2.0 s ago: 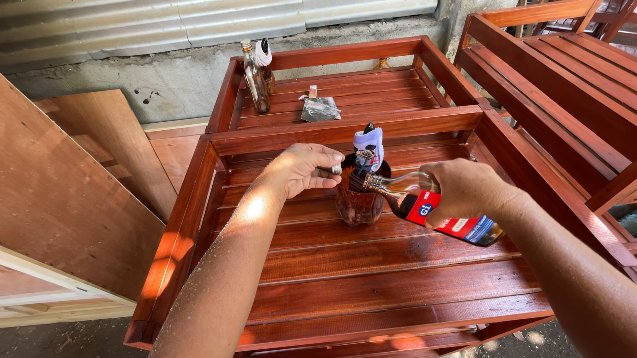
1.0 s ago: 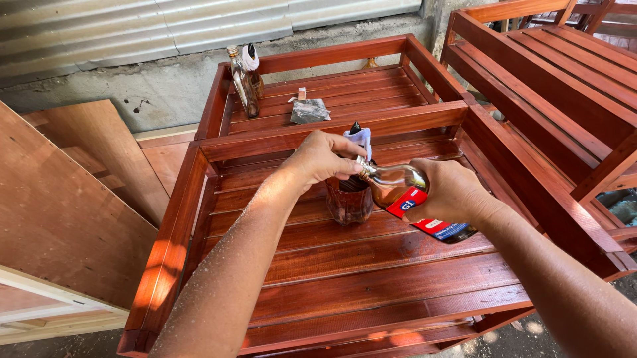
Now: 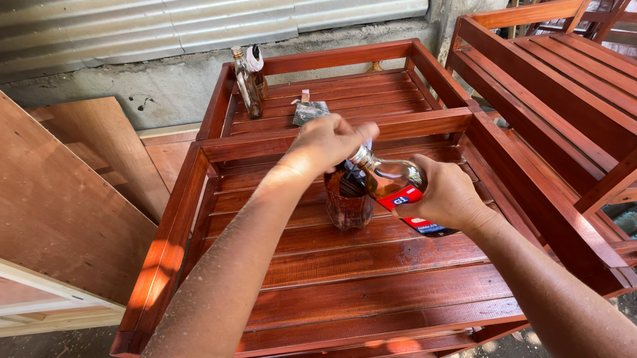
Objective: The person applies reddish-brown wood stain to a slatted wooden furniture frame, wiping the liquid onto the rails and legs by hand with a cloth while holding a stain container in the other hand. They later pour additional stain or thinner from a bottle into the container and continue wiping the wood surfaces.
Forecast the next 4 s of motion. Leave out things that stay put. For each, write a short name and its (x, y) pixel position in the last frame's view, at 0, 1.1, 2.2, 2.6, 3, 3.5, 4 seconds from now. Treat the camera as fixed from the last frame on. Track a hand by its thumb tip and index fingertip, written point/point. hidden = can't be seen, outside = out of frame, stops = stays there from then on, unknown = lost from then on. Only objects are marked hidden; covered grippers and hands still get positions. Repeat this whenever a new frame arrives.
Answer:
amber glass bottle with red label: (406, 194) (410, 159) (377, 146) (377, 146) (377, 146) hidden hidden
small metal bottle cap: (358, 154) (418, 106) (390, 110) (390, 110) hidden hidden hidden
cut plastic stain container: (349, 200) (349, 200) (352, 198) (308, 245) outside outside outside
cloth-wrapped brush: (353, 173) (353, 173) (364, 170) (310, 215) outside outside hidden
left hand: (374, 139)/(354, 139) (310, 201)/(308, 162) (369, 219)/(325, 184) (339, 257)/(287, 206) outside/(190, 350) outside outside
right hand: (395, 214)/(406, 175) (398, 165)/(416, 140) (373, 166)/(374, 162) (311, 196)/(318, 184) (199, 340)/(195, 308) outside outside

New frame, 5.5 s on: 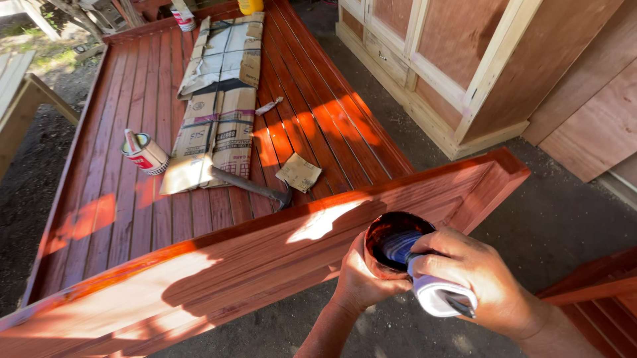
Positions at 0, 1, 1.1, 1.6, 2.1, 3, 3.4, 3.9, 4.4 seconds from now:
cut plastic stain container: (397, 246) (397, 259) (395, 258) (414, 254) (441, 246) (425, 254) (417, 264) (410, 270) (414, 271)
cloth-wrapped brush: (430, 278) (416, 282) (414, 282) (436, 282) (493, 259) (484, 245) (459, 273) (453, 282) (472, 280)
left hand: (416, 284)/(388, 224) (407, 290)/(404, 248) (405, 288)/(399, 245) (421, 285)/(415, 237) (445, 274)/(439, 232) (434, 281)/(421, 239) (426, 291)/(418, 254) (419, 296)/(407, 259) (422, 297)/(410, 258)
right hand: (421, 296)/(412, 269) (409, 291)/(408, 275) (407, 291)/(407, 275) (427, 291)/(427, 276) (479, 257)/(487, 251) (490, 247)/(487, 245) (465, 273)/(462, 271) (457, 279)/(457, 280) (468, 279)/(478, 283)

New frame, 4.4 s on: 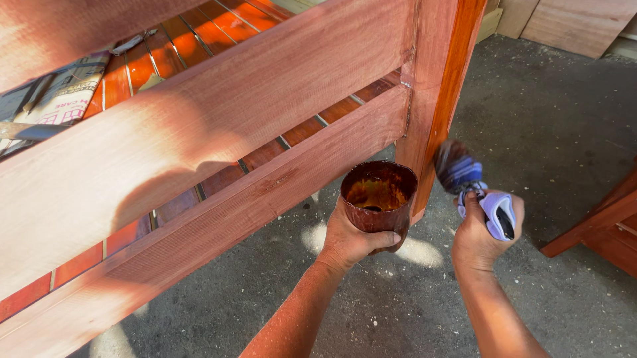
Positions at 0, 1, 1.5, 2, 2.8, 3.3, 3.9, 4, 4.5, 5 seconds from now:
cut plastic stain container: (378, 202) (367, 214) (371, 208) (378, 203) (362, 199) (380, 149) (374, 68) (376, 55) (364, 58) (361, 117)
cloth-wrapped brush: (479, 194) (450, 242) (450, 219) (513, 148) (446, 218) (500, 106) outside outside outside (480, 175)
left hand: (400, 240)/(369, 185) (386, 251)/(359, 203) (388, 248)/(361, 194) (396, 245)/(367, 187) (380, 240)/(354, 185) (396, 196)/(359, 139) (394, 124)/(346, 64) (401, 109)/(347, 40) (388, 114)/(342, 51) (383, 163)/(340, 105)
right hand: (472, 194)/(490, 195) (448, 237)/(463, 236) (447, 212)/(453, 210) (525, 146)/(521, 141) (445, 206)/(447, 208) (499, 92)/(498, 95) outside outside outside (488, 168)/(485, 172)

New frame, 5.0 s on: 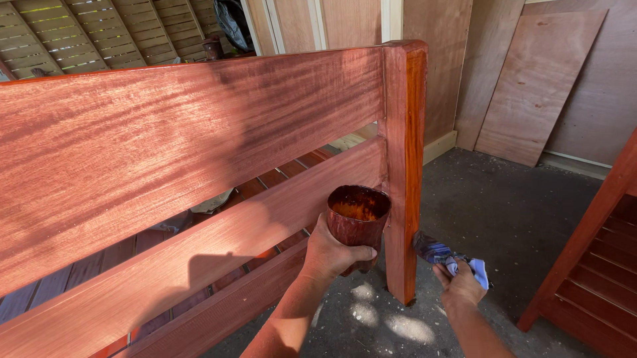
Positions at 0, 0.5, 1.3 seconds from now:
cut plastic stain container: (357, 221) (361, 210) (365, 144)
cloth-wrapped brush: (454, 264) (452, 219) (483, 51)
left hand: (374, 253)/(343, 212) (378, 243)/(343, 202) (383, 176)/(339, 137)
right hand: (459, 258)/(457, 261) (451, 214)/(455, 212) (485, 42)/(490, 42)

